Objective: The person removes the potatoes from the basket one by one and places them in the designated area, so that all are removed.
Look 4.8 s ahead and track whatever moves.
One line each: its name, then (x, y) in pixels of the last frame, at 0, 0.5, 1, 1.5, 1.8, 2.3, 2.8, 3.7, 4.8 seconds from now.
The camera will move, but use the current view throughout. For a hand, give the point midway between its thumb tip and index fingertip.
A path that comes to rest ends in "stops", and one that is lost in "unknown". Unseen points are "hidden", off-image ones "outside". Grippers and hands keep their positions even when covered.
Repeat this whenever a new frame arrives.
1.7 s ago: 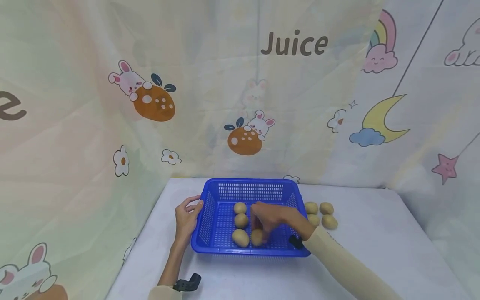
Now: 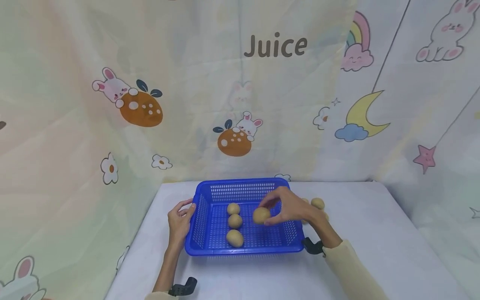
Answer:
round brown potato: (261, 216) (271, 211) (285, 209) (301, 208) (308, 209) (313, 213) (313, 219) (310, 228) (310, 231)
right hand: (262, 219) (273, 214) (287, 212) (303, 210) (311, 211) (316, 215) (317, 222) (312, 232) (311, 235)

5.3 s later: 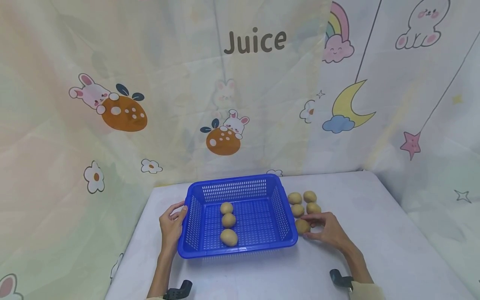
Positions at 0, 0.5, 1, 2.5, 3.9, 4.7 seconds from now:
right hand: (304, 229) (305, 229) (305, 229) (314, 214) (245, 202) (230, 225)

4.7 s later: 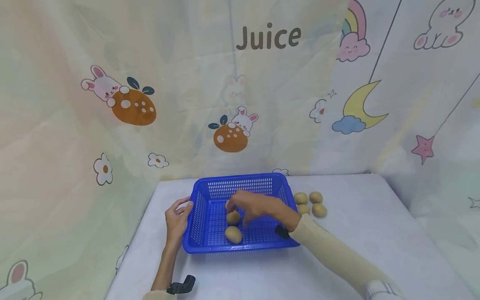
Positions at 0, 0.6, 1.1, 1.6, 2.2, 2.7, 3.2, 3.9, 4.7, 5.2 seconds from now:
large oval pale potato: (233, 235) (233, 235) (233, 235) (233, 235) (232, 237) (233, 237) (232, 237) (232, 233) (237, 217) (246, 209)
right hand: (236, 222) (233, 230) (233, 235) (234, 239) (232, 241) (233, 242) (232, 242) (232, 239) (238, 222) (244, 214)

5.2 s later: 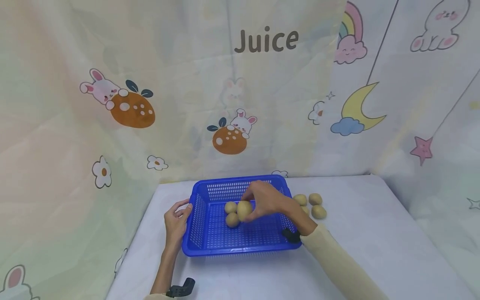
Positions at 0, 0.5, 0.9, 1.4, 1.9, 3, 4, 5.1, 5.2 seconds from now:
large oval pale potato: (245, 211) (254, 207) (261, 204) (268, 200) (277, 198) (306, 199) (322, 210) (329, 223) (329, 224)
right hand: (243, 216) (252, 209) (261, 206) (269, 202) (278, 200) (309, 201) (326, 210) (332, 224) (332, 225)

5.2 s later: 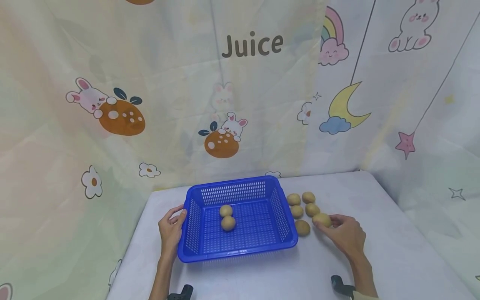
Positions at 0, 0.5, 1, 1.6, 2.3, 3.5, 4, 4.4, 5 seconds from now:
right hand: (325, 222) (325, 226) (324, 227) (325, 226) (324, 226) (325, 214) (315, 200) (295, 184) (265, 178)

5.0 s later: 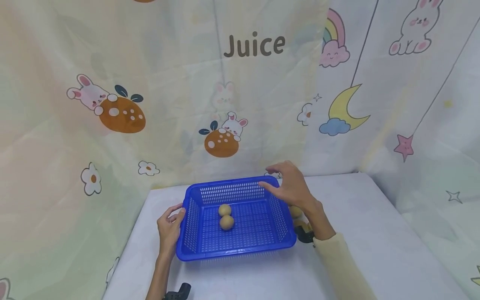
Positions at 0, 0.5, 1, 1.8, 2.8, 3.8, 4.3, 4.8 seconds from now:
small round potato: (227, 223) (227, 223) (227, 223) (227, 223) (225, 223) (226, 221) (231, 213) (242, 207)
right hand: (264, 178) (240, 188) (229, 206) (225, 221) (227, 226) (225, 223) (230, 216) (242, 210)

